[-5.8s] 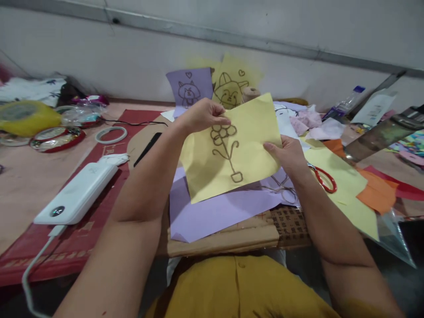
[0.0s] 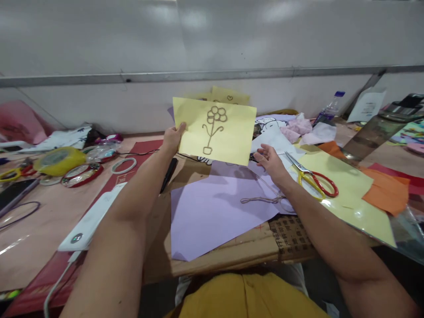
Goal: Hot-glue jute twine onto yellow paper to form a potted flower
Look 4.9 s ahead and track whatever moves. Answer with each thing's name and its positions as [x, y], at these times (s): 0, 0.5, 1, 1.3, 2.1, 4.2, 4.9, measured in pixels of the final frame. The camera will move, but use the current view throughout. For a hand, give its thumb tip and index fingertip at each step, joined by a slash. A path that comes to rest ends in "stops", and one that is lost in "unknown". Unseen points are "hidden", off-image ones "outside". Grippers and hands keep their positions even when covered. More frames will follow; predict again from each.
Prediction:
yellow paper with twine flower: [213, 132] [254, 136] [277, 121] [271, 121] [105, 107] outside outside
left hand: [186, 122]/[187, 130] [210, 125]/[209, 133] [209, 128]/[219, 130] [238, 140]/[241, 143] [121, 127]/[121, 125] [318, 206]/[317, 195] [314, 245]/[317, 215]
right hand: [253, 154]/[258, 146] [266, 147]/[266, 146] [284, 140]/[282, 139] [279, 142]/[276, 141] [254, 158]/[252, 159] [244, 171]/[241, 176] [230, 193]/[237, 197]

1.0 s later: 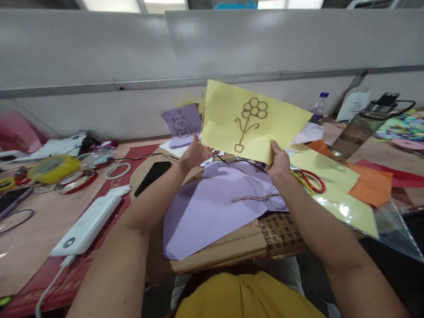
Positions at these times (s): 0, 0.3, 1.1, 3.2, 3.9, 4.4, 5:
yellow paper with twine flower: [248, 123] [245, 123] [95, 115] outside stops
left hand: [199, 131]/[209, 133] [227, 142]/[230, 145] [113, 134]/[113, 132] [299, 201]/[300, 191] [299, 240]/[303, 211] [298, 235]/[304, 212] [296, 233]/[303, 211]
right hand: [271, 140]/[270, 140] [267, 143]/[265, 141] [243, 158]/[242, 160] [234, 172]/[231, 177] [221, 194]/[229, 197] stops

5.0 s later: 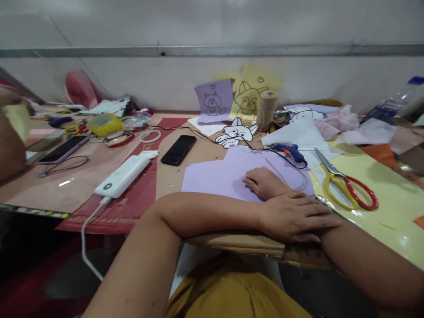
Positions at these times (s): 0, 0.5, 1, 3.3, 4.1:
left hand: [324, 243]/[337, 222] [320, 229]/[314, 224] [325, 234]/[306, 228] [387, 289]/[380, 278] [313, 253]/[305, 248]
right hand: [241, 180]/[247, 186] [255, 159]/[256, 168] [263, 151]/[260, 162] [381, 181]/[370, 193] [230, 164]/[229, 171]

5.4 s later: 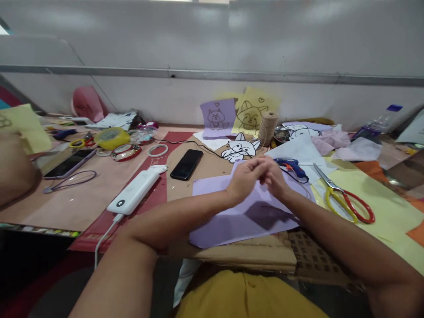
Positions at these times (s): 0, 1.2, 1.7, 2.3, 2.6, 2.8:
left hand: [273, 163]/[271, 171] [252, 174]/[251, 173] [251, 173]/[247, 179] [263, 180]/[257, 182] [274, 190]/[269, 194] [273, 199]/[269, 199]

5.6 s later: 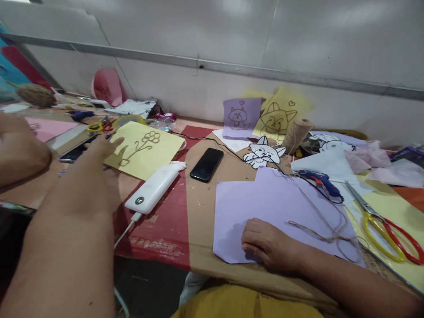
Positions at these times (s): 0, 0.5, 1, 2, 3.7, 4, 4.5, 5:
yellow paper with twine flower: hidden [141, 136] [185, 56] [402, 181] [292, 167] [319, 172] [322, 173] [293, 167]
right hand: [243, 249]/[247, 255] [243, 250]/[246, 255] [293, 204]/[288, 210] [324, 171]/[318, 165] [321, 172]/[313, 174] stops

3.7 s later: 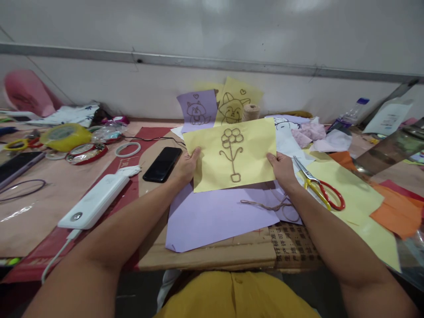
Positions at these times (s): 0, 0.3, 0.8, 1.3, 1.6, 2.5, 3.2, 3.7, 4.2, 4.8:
yellow paper with twine flower: [231, 155] [232, 155] [232, 154] [232, 153] [233, 155] [232, 155] [232, 158] [234, 174] stops
right hand: [266, 154]/[263, 157] [267, 154]/[264, 157] [266, 154]/[263, 157] [267, 154]/[264, 157] [267, 154]/[264, 157] [266, 154]/[264, 156] [266, 156]/[265, 156] [268, 164]/[267, 158] [269, 159]/[267, 160] [266, 170]/[270, 163]

